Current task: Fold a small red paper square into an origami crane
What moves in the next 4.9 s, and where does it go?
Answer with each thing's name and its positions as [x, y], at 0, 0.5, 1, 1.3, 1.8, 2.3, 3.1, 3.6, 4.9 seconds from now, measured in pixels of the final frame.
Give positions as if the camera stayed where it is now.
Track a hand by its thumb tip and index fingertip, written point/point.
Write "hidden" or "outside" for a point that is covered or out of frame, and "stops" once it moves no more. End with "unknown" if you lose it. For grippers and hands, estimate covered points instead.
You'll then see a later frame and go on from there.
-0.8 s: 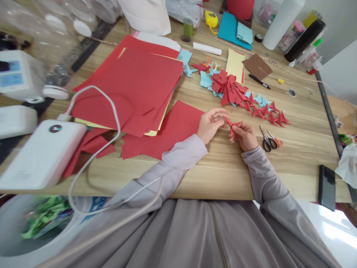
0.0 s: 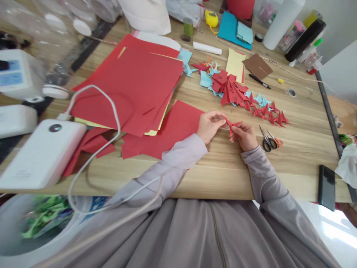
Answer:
left hand: [228, 121]/[227, 118] [227, 118]/[226, 117] [231, 121]/[227, 114] [230, 121]/[226, 115] [227, 115]/[225, 112] [226, 116]/[224, 114] [231, 123]/[229, 116] [233, 126]/[229, 115] [233, 126]/[229, 116]

